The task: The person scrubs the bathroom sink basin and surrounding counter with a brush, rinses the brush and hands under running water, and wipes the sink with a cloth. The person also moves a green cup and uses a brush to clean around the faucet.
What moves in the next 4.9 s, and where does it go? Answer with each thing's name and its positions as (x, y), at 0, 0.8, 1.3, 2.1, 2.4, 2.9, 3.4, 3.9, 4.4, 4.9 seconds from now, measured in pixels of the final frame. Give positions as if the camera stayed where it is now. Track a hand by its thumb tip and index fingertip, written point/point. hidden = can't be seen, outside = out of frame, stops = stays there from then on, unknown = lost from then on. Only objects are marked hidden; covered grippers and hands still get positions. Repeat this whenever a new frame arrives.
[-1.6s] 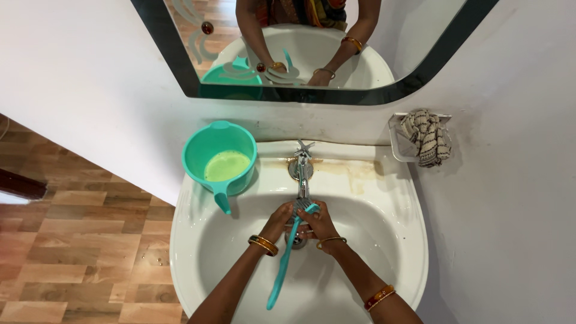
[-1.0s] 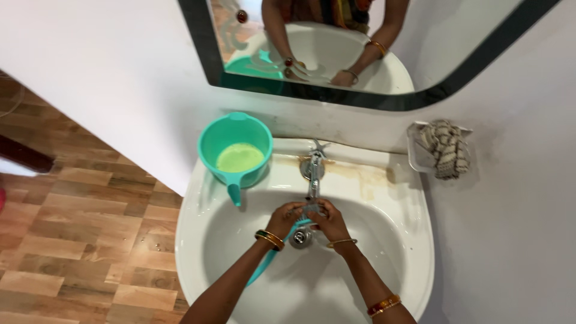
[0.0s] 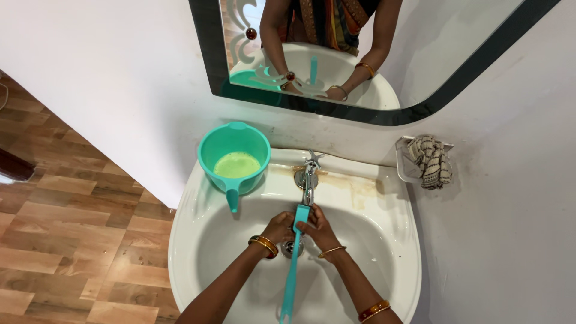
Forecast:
teal long-handled scrub brush: (293, 261) (283, 258) (287, 254) (301, 257) (302, 236) (391, 241) (368, 222) (337, 209) (338, 199) (337, 195)
left hand: (291, 215)/(297, 220) (301, 221)/(292, 208) (299, 221)/(297, 203) (291, 210)/(287, 208) (288, 205)/(293, 213) (290, 205)/(300, 218) (294, 210)/(301, 218) (304, 231)/(302, 223) (303, 246)/(307, 235) (303, 247)/(306, 236)
right hand: (298, 223)/(304, 203) (299, 228)/(300, 216) (298, 227)/(298, 212) (301, 225)/(301, 211) (297, 245)/(300, 213) (367, 214)/(359, 213) (353, 212)/(356, 205) (333, 203)/(333, 197) (331, 191)/(329, 186) (325, 185)/(326, 182)

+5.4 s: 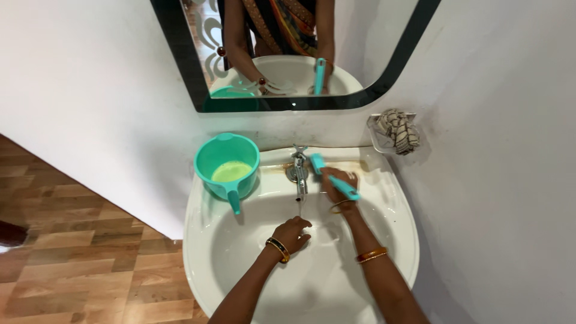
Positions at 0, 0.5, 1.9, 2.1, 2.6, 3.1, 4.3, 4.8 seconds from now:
teal long-handled scrub brush: (334, 181) (332, 185) (357, 188) (363, 191) (319, 194) (319, 199) (324, 209) (326, 241)
left hand: (308, 237)/(309, 227) (308, 236)/(308, 221) (303, 228)/(302, 211) (308, 232)/(303, 209) (311, 231)/(295, 212) (298, 218)/(293, 214) (306, 228)/(295, 220) (293, 226)/(293, 221)
right hand: (322, 173)/(321, 171) (323, 176)/(322, 175) (344, 179)/(344, 174) (344, 189)/(348, 202) (315, 201)/(311, 200) (311, 204)/(310, 204) (316, 212)/(321, 214) (320, 226)/(313, 226)

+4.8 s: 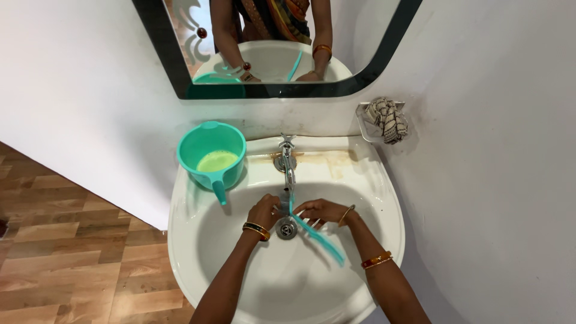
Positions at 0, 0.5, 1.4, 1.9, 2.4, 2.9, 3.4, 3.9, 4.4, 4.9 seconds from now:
teal long-handled scrub brush: (309, 229) (309, 236) (299, 236) (294, 236) (297, 246) (297, 252) (316, 235) (343, 235) (318, 236) (323, 223)
left hand: (277, 214)/(277, 209) (280, 222)/(279, 211) (285, 220)/(285, 211) (289, 219)/(290, 209) (278, 211)/(280, 200) (269, 200)/(272, 191) (269, 203)/(273, 194) (274, 212)/(281, 205) (278, 213)/(285, 207) (282, 208)/(283, 205)
right hand: (303, 214)/(296, 214) (286, 221)/(289, 213) (266, 242)/(270, 238) (260, 231)/(270, 218) (258, 251)/(266, 237) (264, 235)/(272, 226) (283, 222)/(290, 215) (307, 245)/(312, 231) (283, 226)/(290, 214) (289, 223)/(292, 215)

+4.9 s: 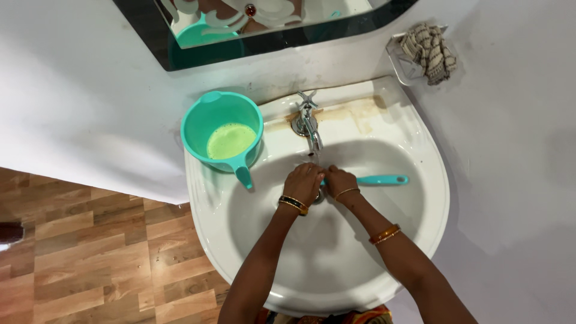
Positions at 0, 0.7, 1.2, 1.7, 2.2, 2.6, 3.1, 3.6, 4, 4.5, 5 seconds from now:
teal long-handled scrub brush: (362, 181) (354, 175) (380, 168) (360, 145) (449, 147) (503, 231) (500, 240) (496, 251) (469, 298) (481, 308) (270, 260)
left hand: (321, 176)/(320, 172) (315, 177)/(321, 164) (312, 167)/(320, 157) (307, 166)/(315, 156) (301, 166)/(307, 158) (332, 191)/(336, 184) (309, 278)/(306, 268) (311, 292)/(309, 292) (312, 294)/(312, 292) (305, 309)/(299, 287) (236, 291)/(227, 263)
right hand: (325, 187)/(326, 178) (321, 183)/(323, 182) (344, 172)/(340, 156) (340, 133)/(332, 119) (422, 142)/(410, 125) (470, 218)/(445, 199) (468, 243)/(448, 218) (472, 227)/(463, 211) (442, 281)/(425, 257) (451, 287)/(430, 263) (246, 269)/(227, 254)

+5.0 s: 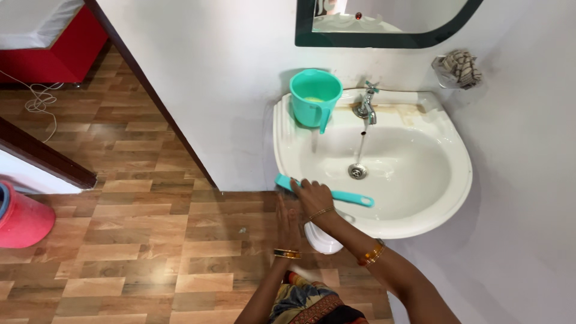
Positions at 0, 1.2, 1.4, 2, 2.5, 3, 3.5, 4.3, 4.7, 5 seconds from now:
teal long-handled scrub brush: (325, 193) (387, 182) (375, 175) (373, 173) (352, 159) (374, 135) (407, 172) (359, 189) (365, 189) (393, 177)
green plastic mug with handle: (315, 97) (315, 97) (315, 97) (320, 99) (301, 110) (296, 104) (316, 104) (319, 97) stops
left hand: (296, 208)/(289, 193) (284, 186)/(279, 178) (308, 140)/(292, 131) (319, 110)/(295, 107) (282, 125)/(269, 114) (275, 121)/(265, 110) (299, 118)/(288, 109) (300, 159)/(280, 142) stops
right hand: (305, 197)/(294, 180) (365, 167)/(363, 161) (369, 155)/(364, 154) (369, 154)/(366, 149) (334, 159)/(319, 146) (357, 129)/(355, 120) (384, 166)/(383, 161) (342, 187)/(341, 174) (336, 190)/(340, 197) (361, 167)/(373, 162)

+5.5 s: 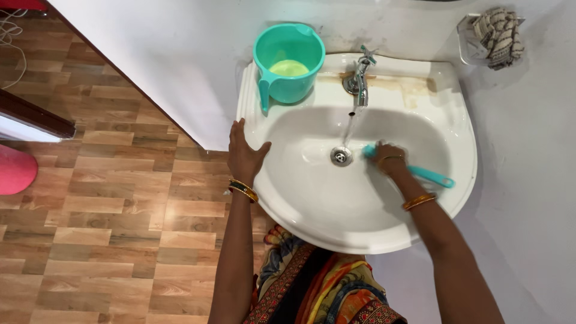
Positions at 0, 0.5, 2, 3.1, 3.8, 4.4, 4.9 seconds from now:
teal long-handled scrub brush: (408, 168) (410, 174) (379, 150) (381, 139) (332, 170) (379, 163) (359, 164)
right hand: (363, 155)/(381, 147) (361, 171)/(376, 165) (341, 147)/(343, 134) (343, 143)/(351, 128) (308, 159)/(315, 150) (347, 150)/(358, 146) (345, 173)/(342, 152)

